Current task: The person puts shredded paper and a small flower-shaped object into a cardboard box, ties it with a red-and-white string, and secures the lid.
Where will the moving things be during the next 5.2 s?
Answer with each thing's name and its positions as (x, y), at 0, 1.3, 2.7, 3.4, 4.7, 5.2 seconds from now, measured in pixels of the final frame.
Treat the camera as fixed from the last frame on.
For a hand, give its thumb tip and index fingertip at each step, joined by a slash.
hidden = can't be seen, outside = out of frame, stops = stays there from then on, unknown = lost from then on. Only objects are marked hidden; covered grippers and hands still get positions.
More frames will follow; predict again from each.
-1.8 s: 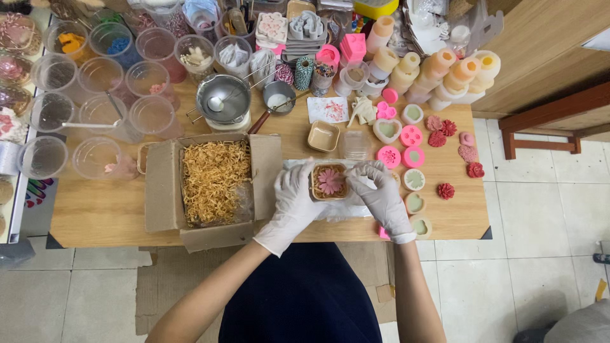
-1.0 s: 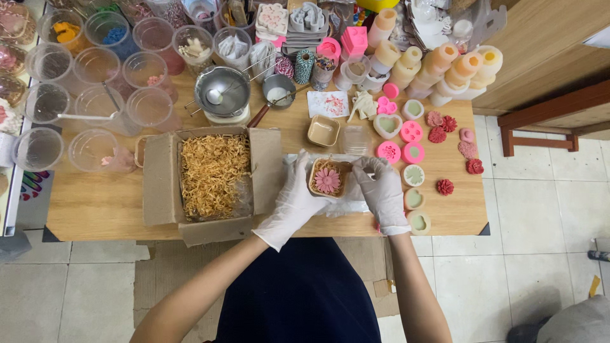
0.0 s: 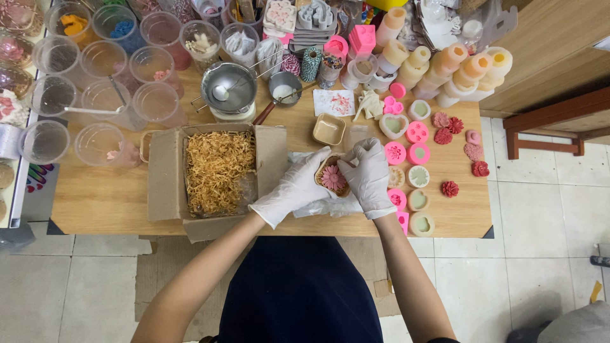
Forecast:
small dried flower sprigs: hidden hidden (176, 9) (232, 13) (340, 172) (355, 177)
left hand: (332, 195)/(326, 148) (351, 189)/(340, 175) (166, 3)/(165, 3) (214, 14)/(226, 15) (339, 170)/(337, 171) (358, 175)/(352, 171)
right hand: (341, 165)/(351, 160) (360, 115)/(347, 103) (383, 143)/(374, 141) (370, 156)/(372, 138) (414, 194)/(418, 185) (419, 198)/(423, 190)

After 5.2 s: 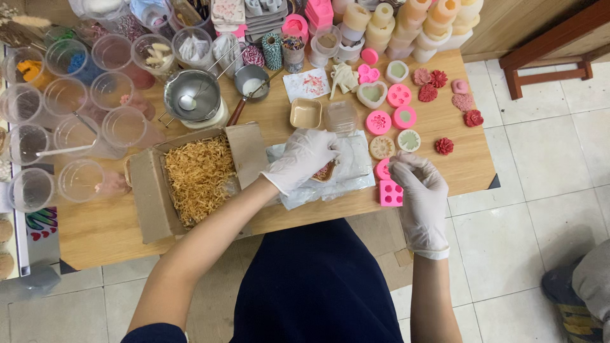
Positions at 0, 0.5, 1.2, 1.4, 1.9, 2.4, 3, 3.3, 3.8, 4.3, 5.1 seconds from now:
small kraft tray with pink flower: (323, 167) (323, 167) (323, 167) (323, 167) (324, 162) (319, 161) (320, 161) (316, 158) (310, 155) (310, 155) (311, 160)
clear plastic lid: (341, 115) (341, 115) (341, 115) (341, 115) (341, 115) (341, 115) (341, 115) (341, 115) (339, 115) (358, 92) (311, 157)
left hand: (337, 154)/(330, 152) (335, 151)/(340, 138) (324, 156)/(325, 150) (324, 154)/(325, 151) (313, 161)/(313, 153) (314, 192)/(317, 176) (317, 193)/(318, 180) (318, 190)/(315, 173) (274, 159)/(269, 148) (272, 164)/(268, 153) (290, 155)/(296, 158)
right hand: (398, 166)/(402, 156) (378, 169)/(382, 157) (345, 163)/(352, 158) (339, 163)/(345, 157) (330, 163)/(340, 166) (329, 167)/(335, 163) (327, 159)/(344, 146) (338, 156)/(352, 144) (329, 117)/(339, 105) (349, 92)/(359, 87) (313, 178)/(321, 137)

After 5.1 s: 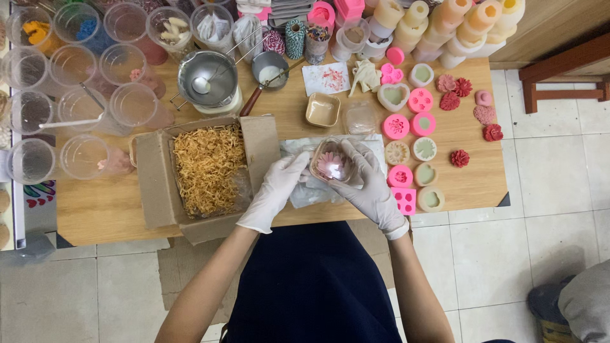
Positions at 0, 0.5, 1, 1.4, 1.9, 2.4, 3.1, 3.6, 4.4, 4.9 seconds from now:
small kraft tray with pink flower: (332, 166) (329, 164) (330, 165) (333, 165) (333, 163) (336, 164) (325, 166) (328, 148) stops
clear plastic lid: (333, 163) (329, 162) (330, 163) (333, 163) (333, 161) (337, 162) (325, 164) (329, 146) stops
left hand: (306, 155)/(311, 159) (311, 161)/(314, 158) (312, 162)/(314, 159) (309, 166)/(313, 162) (310, 158)/(314, 153) (321, 141)/(322, 141) (193, 236)/(171, 246) (54, 148)/(56, 149) outside outside
right hand: (331, 184)/(345, 142) (330, 188)/(337, 143) (330, 189)/(339, 144) (333, 189)/(340, 145) (334, 190)/(357, 137) (340, 192)/(357, 143) (278, 179)/(277, 158) (225, 165)/(219, 147) unknown

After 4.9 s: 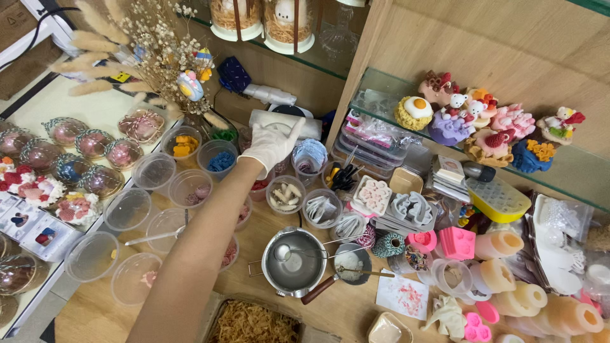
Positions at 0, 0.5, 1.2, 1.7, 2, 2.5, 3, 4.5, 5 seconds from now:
red-and-white string: hidden (275, 141) (269, 83) outside outside outside outside outside outside
red-and-white string bundle: hidden (277, 131) (263, 39) hidden outside outside outside stops
left hand: (294, 139)/(303, 123) (281, 117)/(272, 113) (265, 2)/outside (455, 284)/(470, 243) (399, 308)/(404, 291) outside outside outside outside

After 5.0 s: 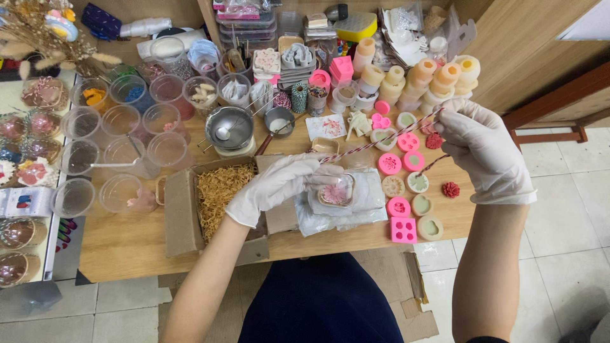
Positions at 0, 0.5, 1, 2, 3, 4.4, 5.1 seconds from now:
red-and-white string: (381, 141) (368, 147) (356, 161) (320, 194) (313, 213) (349, 190) (345, 181)
left hand: (310, 164)/(329, 160) (296, 151)/(302, 147) (276, 138)/(279, 139) (323, 175)/(323, 184) (347, 193)/(341, 197) (338, 185)/(342, 180) (338, 174)/(325, 151)
right hand: (446, 115)/(444, 111) (449, 140)/(447, 140) (427, 180)/(426, 178) (378, 218)/(376, 184) (343, 200)/(347, 177) (362, 190)/(361, 192) (356, 186)/(360, 190)

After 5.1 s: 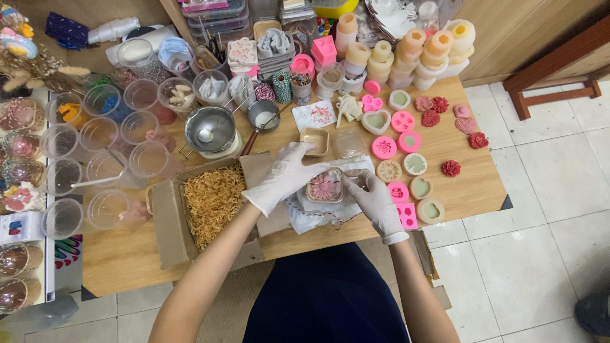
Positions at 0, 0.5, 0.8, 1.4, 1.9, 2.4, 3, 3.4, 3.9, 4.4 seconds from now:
small kraft tray with pink flower: (324, 187) (326, 189) (324, 188) (312, 208) (265, 191) (259, 187) (265, 187) (273, 197) (276, 200) (273, 204)
clear plastic lid: (324, 185) (326, 187) (324, 186) (312, 207) (265, 189) (258, 185) (265, 185) (272, 195) (276, 198) (273, 203)
small dried flower sprigs: hidden hidden hidden (320, 188) (265, 170) (258, 167) (269, 165) (278, 174) (282, 177) (282, 182)
red-and-white string: (334, 176) (336, 177) (333, 179) (315, 191) (277, 204) (276, 209) (276, 224) (276, 219) stops
left hand: (325, 170)/(310, 146) (322, 191)/(320, 175) (323, 191)/(315, 173) (309, 207)/(315, 202) (265, 186)/(270, 181) (258, 184)/(266, 177) (266, 183)/(274, 177) (272, 194)/(280, 182) (272, 198)/(284, 189) (273, 200)/(280, 189)
right hand: (345, 181)/(350, 184) (347, 185)/(348, 182) (346, 185)/(344, 181) (322, 184)/(324, 184) (289, 216)/(292, 209) (286, 227)/(291, 220) (287, 263)/(288, 249) (286, 231)/(283, 208) (286, 233)/(277, 196) (304, 221)/(291, 207)

